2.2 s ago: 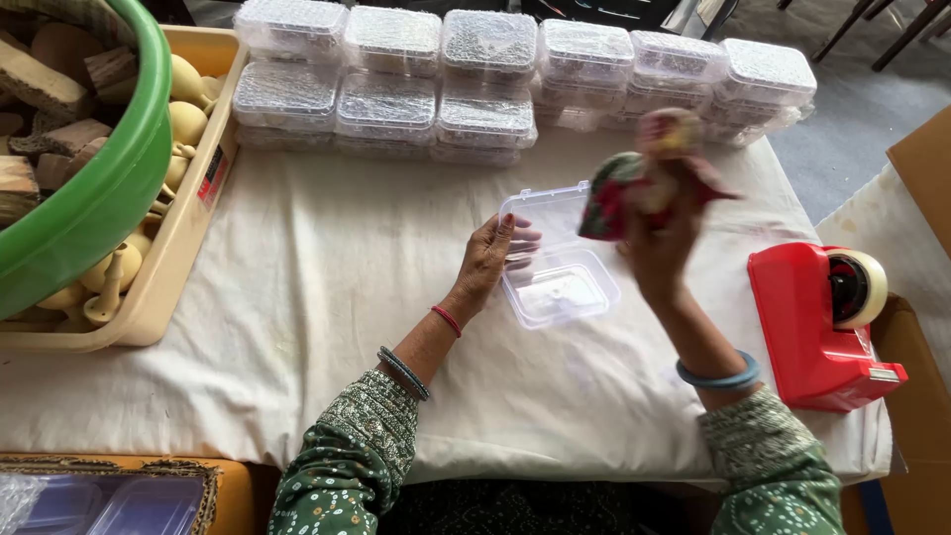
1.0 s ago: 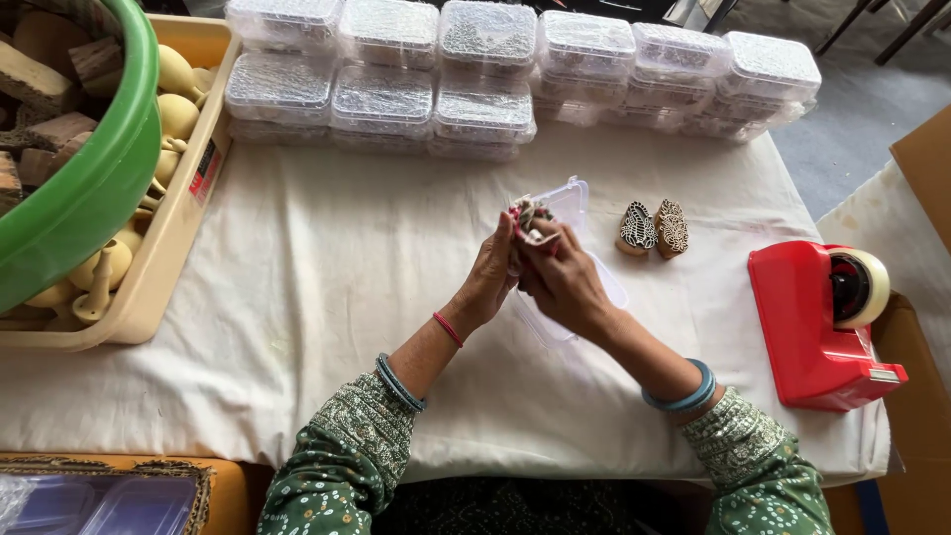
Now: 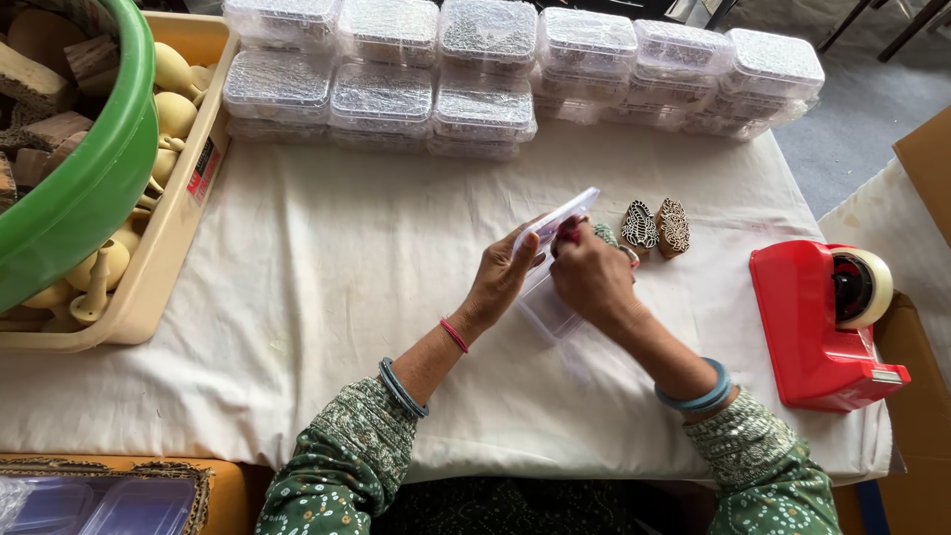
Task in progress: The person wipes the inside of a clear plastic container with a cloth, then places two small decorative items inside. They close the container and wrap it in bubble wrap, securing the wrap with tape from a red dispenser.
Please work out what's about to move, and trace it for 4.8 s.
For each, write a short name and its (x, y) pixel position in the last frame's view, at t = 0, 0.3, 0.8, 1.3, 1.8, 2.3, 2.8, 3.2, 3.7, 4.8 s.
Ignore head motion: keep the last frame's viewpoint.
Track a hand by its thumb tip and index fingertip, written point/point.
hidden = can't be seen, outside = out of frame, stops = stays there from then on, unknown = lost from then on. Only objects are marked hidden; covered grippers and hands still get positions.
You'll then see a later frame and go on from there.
clear hinged plastic container: (547, 262) (560, 246) (547, 266) (547, 239) (531, 246) (523, 219) (521, 209) (556, 230) (529, 207) (550, 213)
red and green patterned cloth: (591, 238) (535, 262) (588, 222) (538, 251) (599, 226) (552, 219) (537, 233) (566, 241) (542, 248) (538, 258)
left hand: (534, 237)/(554, 215) (526, 230)/(546, 209) (509, 221)/(548, 205) (500, 215)/(534, 208) (510, 218)/(525, 224) (503, 214)/(516, 204) (503, 218)/(521, 203) (543, 242)/(547, 215) (504, 217)/(527, 200) (524, 227)/(532, 217)
right hand: (560, 260)/(567, 252) (520, 297)/(518, 285) (571, 215)/(578, 192) (528, 288)/(520, 278) (604, 221)/(605, 198) (544, 266)/(541, 216) (526, 269)/(522, 250) (556, 257)/(571, 259) (545, 281)/(540, 230) (519, 312)/(516, 307)

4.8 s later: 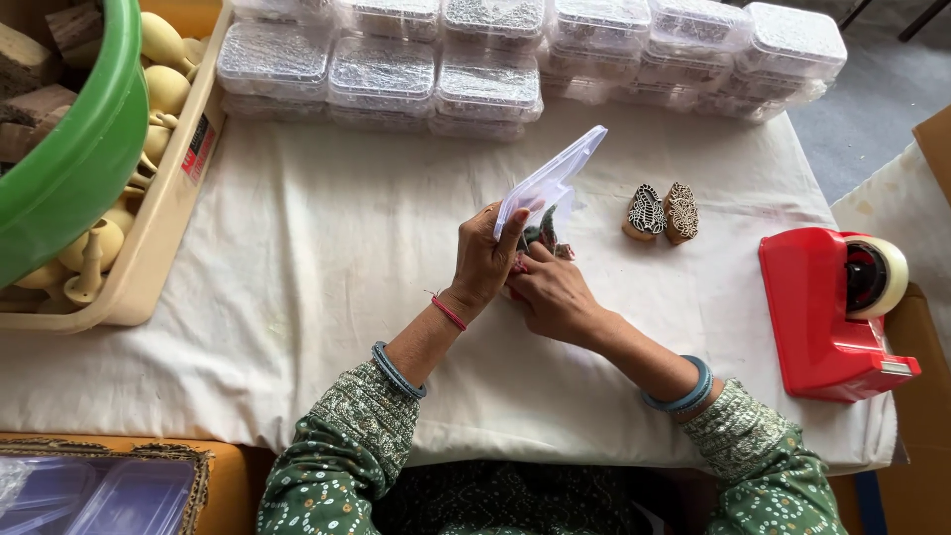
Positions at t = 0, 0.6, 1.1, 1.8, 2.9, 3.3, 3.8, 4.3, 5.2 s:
clear hinged plastic container: (550, 196) (501, 175) (547, 202) (554, 199) (438, 145) (456, 145) (452, 149) (560, 202) (597, 212)
red and green patterned cloth: (538, 242) (556, 261) (564, 224) (529, 283) (659, 405) (664, 290) (582, 279) (747, 327) (589, 255)
left hand: (523, 211)/(532, 200) (480, 178)/(492, 161) (538, 213)/(540, 185) (535, 217)/(540, 201) (414, 155)/(422, 126) (432, 160)/(445, 138) (424, 160)/(436, 134) (531, 197)/(552, 189) (576, 229)/(577, 216)
right hand: (518, 298)/(515, 293) (567, 303)/(547, 242) (556, 246)/(545, 218) (534, 302)/(508, 272) (682, 408)/(658, 404) (693, 317)/(675, 302) (610, 284)/(587, 284) (789, 367)/(750, 313) (588, 268)/(586, 247)

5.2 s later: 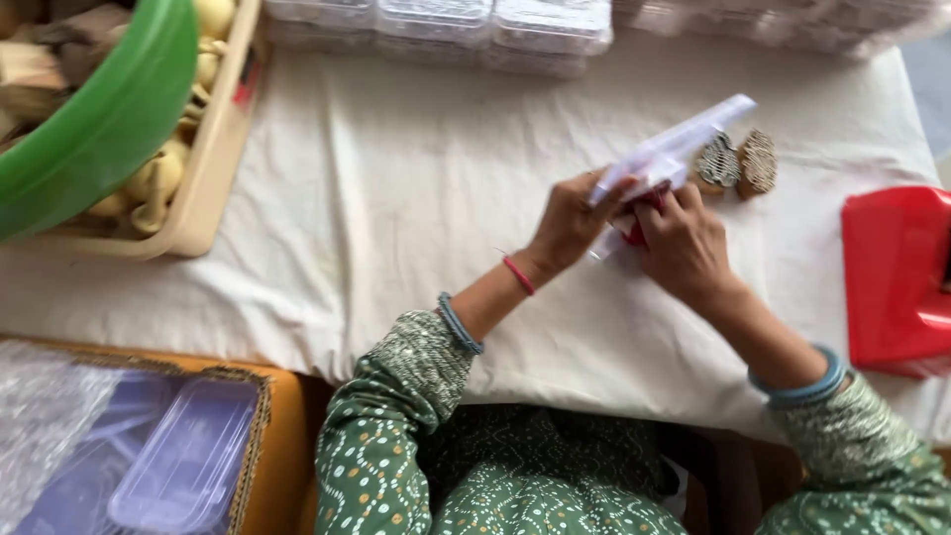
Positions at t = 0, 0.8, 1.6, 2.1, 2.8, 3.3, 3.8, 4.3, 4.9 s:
clear hinged plastic container: (658, 168) (589, 141) (599, 133) (620, 151) (627, 143) (548, 131) (562, 142) (618, 185) (584, 147)
red and green patterned cloth: (642, 215) (704, 250) (617, 176) (637, 175) (606, 223) (751, 170) (681, 182) (680, 189) (710, 180)
left hand: (632, 185)/(634, 171) (552, 133)/(577, 123) (573, 151)/(597, 137) (603, 163)/(616, 143) (600, 167)/(617, 142) (501, 126)/(529, 115) (513, 128)/(545, 126) (579, 152)/(613, 167) (537, 130)/(566, 126)
right hand: (639, 229)/(639, 206) (719, 271)/(702, 235) (606, 217)/(593, 183) (621, 214)/(635, 175) (600, 251)/(596, 221) (724, 188)/(757, 159) (663, 201)/(684, 179) (698, 188)/(681, 155) (696, 195)/(714, 168)

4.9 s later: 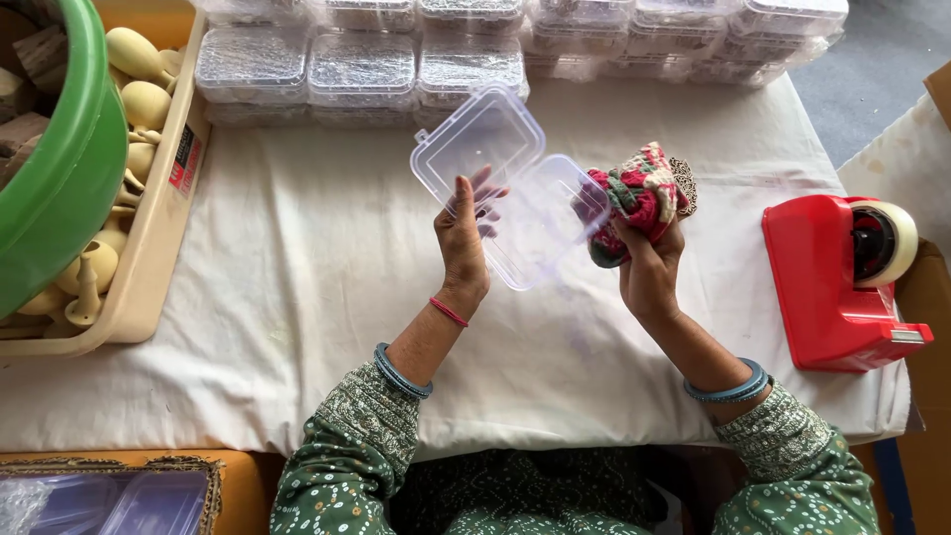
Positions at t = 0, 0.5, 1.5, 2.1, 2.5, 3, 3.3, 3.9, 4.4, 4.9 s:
clear hinged plastic container: (513, 187) (493, 183) (549, 191) (559, 201) (559, 215) (550, 193) (555, 188) stops
red and green patterned cloth: (630, 205) (615, 221) (623, 203) (700, 269) (713, 254) (713, 254) (713, 254) (690, 274) (698, 294) (698, 294)
left hand: (462, 179)/(492, 170) (471, 193)/(490, 191) (540, 226)/(559, 226) (522, 205)/(523, 193) (509, 197)/(519, 205) (504, 198)/(481, 172) (545, 238)/(508, 186) (544, 243)/(513, 196) stops
right hand: (621, 220)/(632, 194) (608, 246)/(621, 224) (589, 240)/(589, 237) (698, 284)/(707, 232) (586, 290)/(586, 252) (579, 255)/(591, 250) (582, 252)/(592, 246) (688, 288)/(694, 237) (673, 229)/(680, 174) (633, 226)/(646, 155)

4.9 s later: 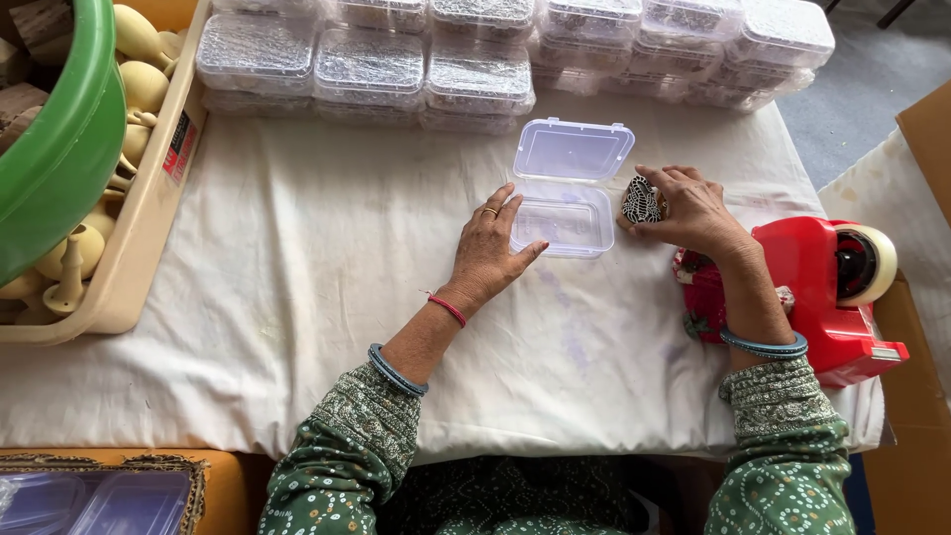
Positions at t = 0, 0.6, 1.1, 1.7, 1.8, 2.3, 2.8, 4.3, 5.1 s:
clear hinged plastic container: (566, 190) (566, 190) (566, 190) (566, 190) (566, 190) (566, 190) (566, 190) (566, 190) (561, 212)
black and white carved wooden block: (640, 202) (646, 189) (544, 208) (541, 210) stops
light brown carved wooden block: (671, 199) (671, 199) (671, 199) (671, 199) (671, 199) (668, 199) (666, 199) (567, 211) (574, 210)
left hand: (546, 248)/(518, 199) (546, 245)/(516, 192) (547, 245)/(513, 182) (548, 248)/(520, 190) (548, 248)/(522, 192) (545, 247)/(520, 197) (541, 249)/(518, 201) (542, 250)/(516, 198) (504, 189)/(514, 163)
right hand: (628, 234)/(642, 167) (640, 222)/(655, 165) (534, 233)/(549, 193) (540, 240)/(545, 202) (542, 241)/(544, 204) (599, 189)/(604, 164) (654, 213)/(692, 178) (562, 231)/(593, 220) (611, 198)/(603, 201)

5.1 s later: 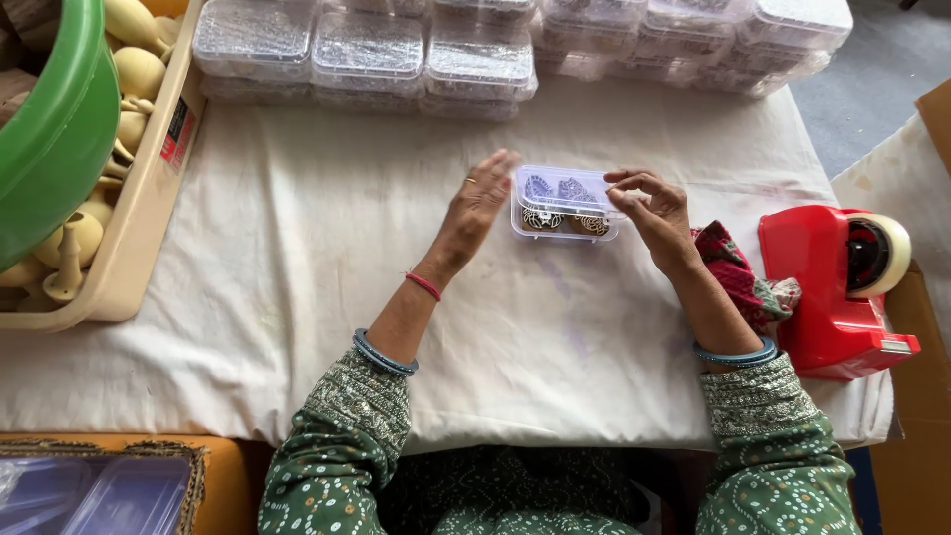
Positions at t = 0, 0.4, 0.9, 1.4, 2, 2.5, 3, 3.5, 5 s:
left hand: (507, 181)/(518, 154) (535, 216)/(527, 188) (539, 248)/(530, 191) (538, 261)/(533, 184) (502, 223)/(529, 180) (536, 250)/(529, 187) (533, 248)/(527, 188) (532, 248)/(525, 190) (523, 241)/(526, 192)
right hand: (618, 189)/(609, 193) (598, 208)/(597, 201) (593, 208)/(593, 199) (588, 209)/(597, 177) (571, 223)/(587, 180) (571, 223)/(586, 181) (570, 223)/(585, 179) (569, 222)/(585, 179) (588, 205)/(602, 171)

